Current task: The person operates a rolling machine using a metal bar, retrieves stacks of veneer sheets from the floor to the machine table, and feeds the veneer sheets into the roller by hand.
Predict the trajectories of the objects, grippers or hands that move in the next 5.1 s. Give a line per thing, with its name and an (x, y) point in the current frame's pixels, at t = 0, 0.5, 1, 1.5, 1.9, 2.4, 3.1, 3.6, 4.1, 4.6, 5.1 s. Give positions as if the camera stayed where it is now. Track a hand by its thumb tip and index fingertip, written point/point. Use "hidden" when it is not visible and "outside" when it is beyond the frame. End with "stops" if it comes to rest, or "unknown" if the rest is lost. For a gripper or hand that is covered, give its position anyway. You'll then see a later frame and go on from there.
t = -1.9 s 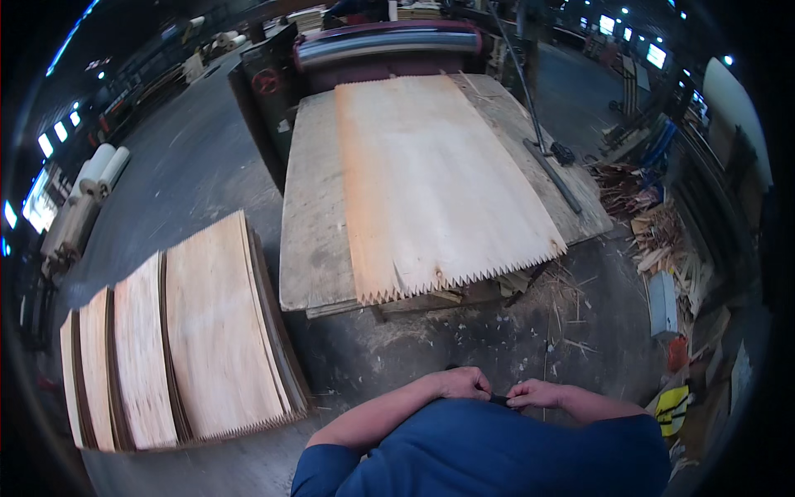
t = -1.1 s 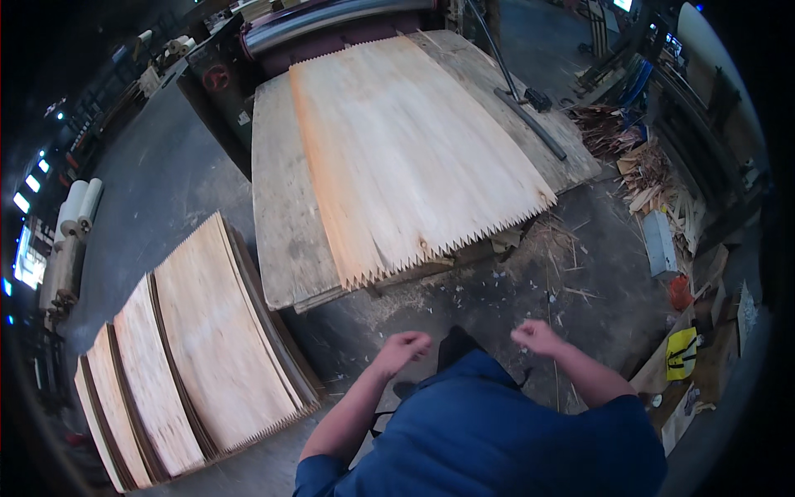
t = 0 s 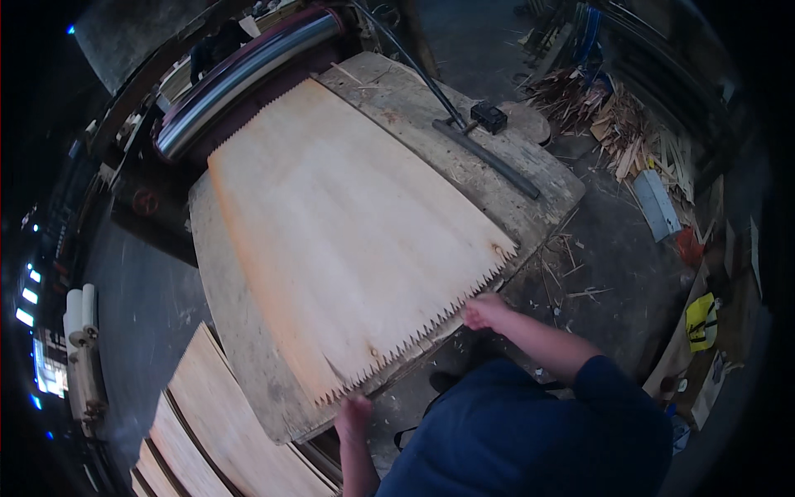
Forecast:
long dark metal bar: (407, 55) (407, 55) (386, 24) (396, 3) (418, 18) (374, 8) (369, 25) (336, 43) (314, 46) (310, 49) (307, 45)
pale veneer sheet with orange edge: (342, 230) (310, 185) stops
left hand: (345, 399)/(357, 396) (434, 399)/(440, 404) (444, 362)/(448, 367) (420, 237)/(421, 245) (439, 68)/(436, 80) (386, 21)/(384, 31) (404, 59)/(400, 63) (348, 104)/(352, 108) (378, 226)/(363, 220) stops
right hand: (465, 301)/(466, 309) (494, 174)/(497, 181) (445, 130)/(449, 124) (443, 123)/(448, 127) (497, 204)/(508, 203) (514, 139)/(507, 127) (488, 152)/(486, 133) (413, 168)/(415, 153) (379, 144)/(384, 132) (377, 149)/(386, 151) (384, 146)/(390, 147)

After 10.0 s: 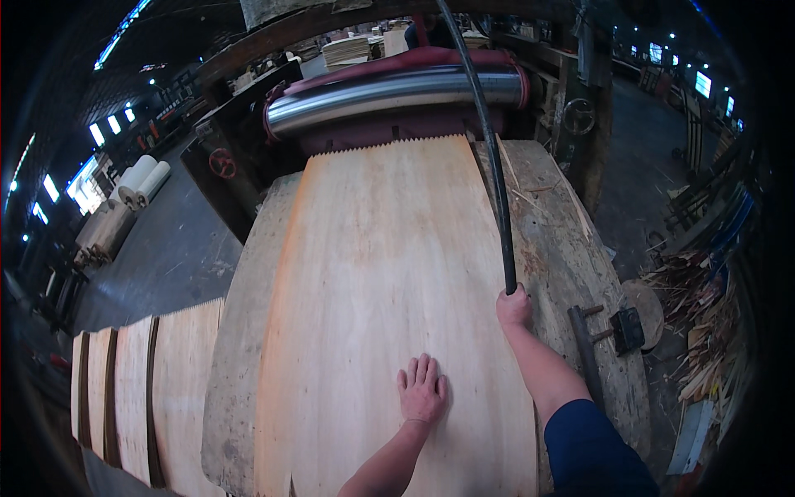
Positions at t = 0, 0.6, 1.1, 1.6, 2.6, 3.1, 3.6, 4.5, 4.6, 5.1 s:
long dark metal bar: (487, 124) (488, 124) (487, 124) (487, 124) (480, 136) (477, 131) (512, 108) (583, 153) (586, 174) (532, 136)
right hand: (507, 290)/(510, 292) (508, 290)/(511, 293) (507, 291)/(511, 292) (506, 290)/(513, 290) (498, 300)/(508, 292) (497, 299)/(507, 291) (545, 321)/(558, 309) (620, 417)/(643, 393) (603, 443)/(624, 424) (544, 404)/(556, 385)

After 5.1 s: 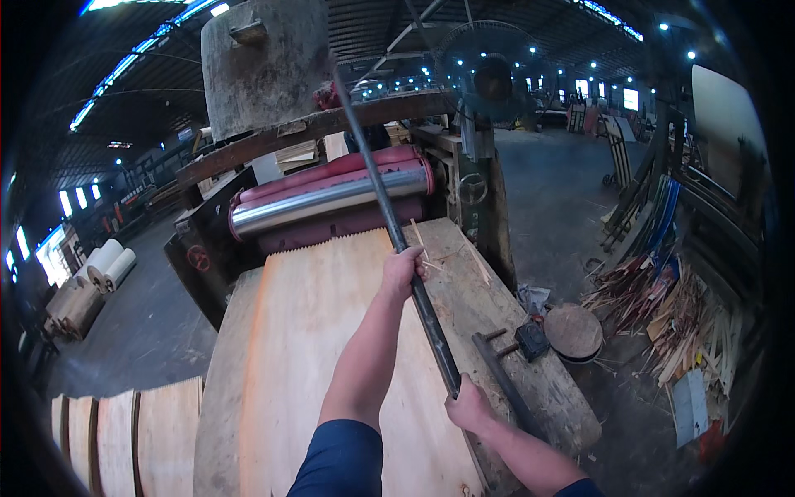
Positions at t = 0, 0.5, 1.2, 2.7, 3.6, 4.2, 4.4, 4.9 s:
long dark metal bar: (393, 226) (428, 237) (449, 231) hidden hidden hidden hidden hidden
left hand: (419, 248)/(414, 257) (438, 355)/(431, 345) (406, 469)/(396, 455) unknown
right hand: (449, 398)/(458, 385) (465, 387)/(470, 379) (491, 328)/(497, 322) unknown

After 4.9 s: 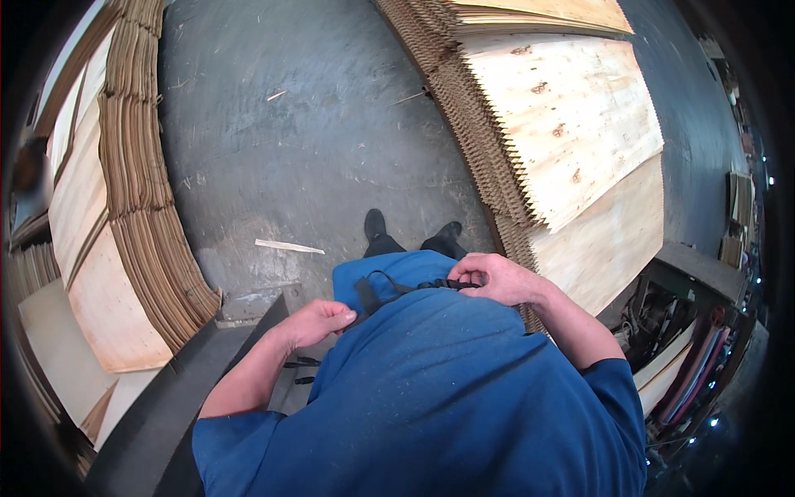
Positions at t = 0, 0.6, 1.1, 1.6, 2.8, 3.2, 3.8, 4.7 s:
bundle of knotty veneer sheets: (571, 118) (571, 118) (571, 118) (571, 118) (578, 114) (588, 111) (596, 150) (504, 239)
left hand: (356, 325)/(354, 329) (396, 293)/(381, 308) (431, 304)/(434, 293) (445, 119)/(435, 116) (464, 72)/(464, 80) (529, 104)/(521, 96) (550, 204)/(560, 205) (494, 194)/(498, 184)
right hand: (463, 298)/(455, 282) (474, 310)/(469, 298) (528, 312)/(520, 303) (550, 237)/(545, 241) (517, 194)/(503, 194) (496, 133)/(520, 141) (531, 191)/(528, 181) (371, 378)/(367, 359)

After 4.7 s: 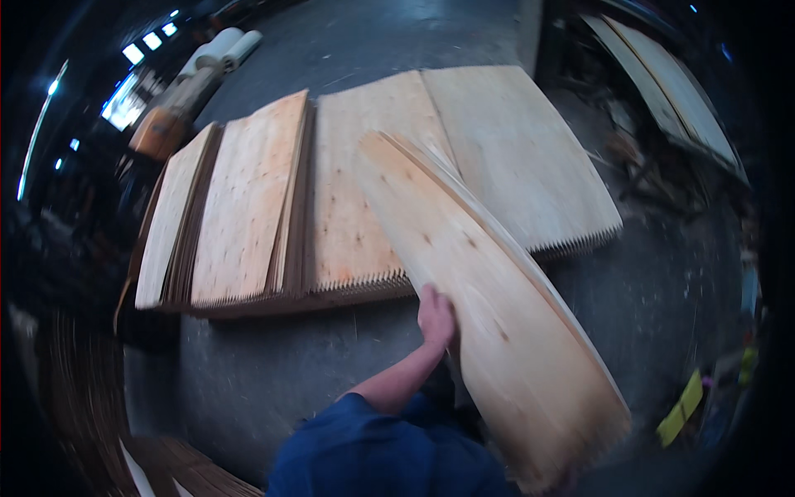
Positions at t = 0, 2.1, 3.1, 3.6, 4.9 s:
bundle of knotty veneer sheets: (491, 298) (704, 95) (683, 94) (662, 91) (674, 105)
veneer sheet with four dark knots: hidden hidden hidden (683, 91) (667, 39)
right hand: (581, 461)/(567, 454) (744, 165)/(738, 167) (700, 149)/(696, 144) (708, 162)/(707, 153) (693, 129)/(690, 125)

